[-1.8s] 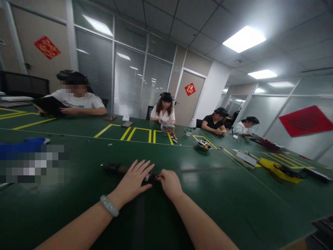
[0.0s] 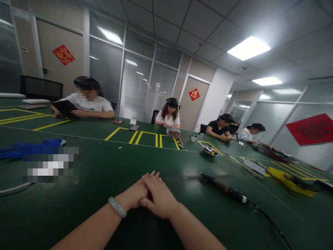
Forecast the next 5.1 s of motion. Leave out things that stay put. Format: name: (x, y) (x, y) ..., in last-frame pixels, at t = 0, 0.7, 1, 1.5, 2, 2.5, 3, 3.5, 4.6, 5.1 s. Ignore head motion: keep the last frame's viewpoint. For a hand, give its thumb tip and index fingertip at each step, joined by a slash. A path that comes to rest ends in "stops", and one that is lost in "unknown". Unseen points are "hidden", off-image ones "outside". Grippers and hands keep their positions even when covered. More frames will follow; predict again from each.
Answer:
black corded electric screwdriver: (225, 188) (225, 188) (225, 188) (225, 188) (207, 183) (144, 180) (145, 177) (140, 176) stops
left hand: (153, 197)/(162, 181) (155, 197)/(164, 183) (157, 192)/(162, 180) (157, 192)/(162, 179) (162, 191)/(166, 174) (160, 190)/(165, 171) (157, 182)/(163, 172) (147, 182)/(156, 172) (163, 184)/(165, 182) (164, 184)/(164, 183)
right hand: (142, 201)/(144, 176) (146, 201)/(146, 179) (190, 170)/(193, 163) (240, 186)/(240, 192) (221, 178)/(216, 184) (167, 168)/(161, 172) (177, 190)/(179, 179) (181, 192)/(182, 191) (175, 182)/(173, 183) (172, 185)/(170, 185)

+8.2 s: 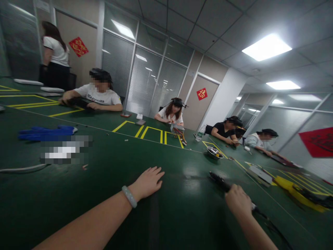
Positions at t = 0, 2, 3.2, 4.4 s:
black corded electric screwdriver: hidden (232, 192) (153, 172) (148, 169)
left hand: (163, 182)/(166, 173) (164, 182)/(166, 173) (164, 184)/(172, 167) (161, 174)/(158, 167)

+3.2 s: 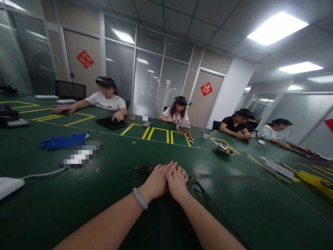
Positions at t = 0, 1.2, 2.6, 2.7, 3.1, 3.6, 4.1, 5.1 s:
black corded electric screwdriver: (160, 172) (155, 169) (153, 171) stops
left hand: (172, 183)/(179, 166) (168, 173)/(165, 167) (176, 182)/(179, 180) stops
right hand: (169, 170)/(172, 165) (188, 179)/(187, 180) (185, 181)/(185, 184) (185, 182)/(185, 184) (184, 182)/(184, 185) (183, 183)/(183, 185) stops

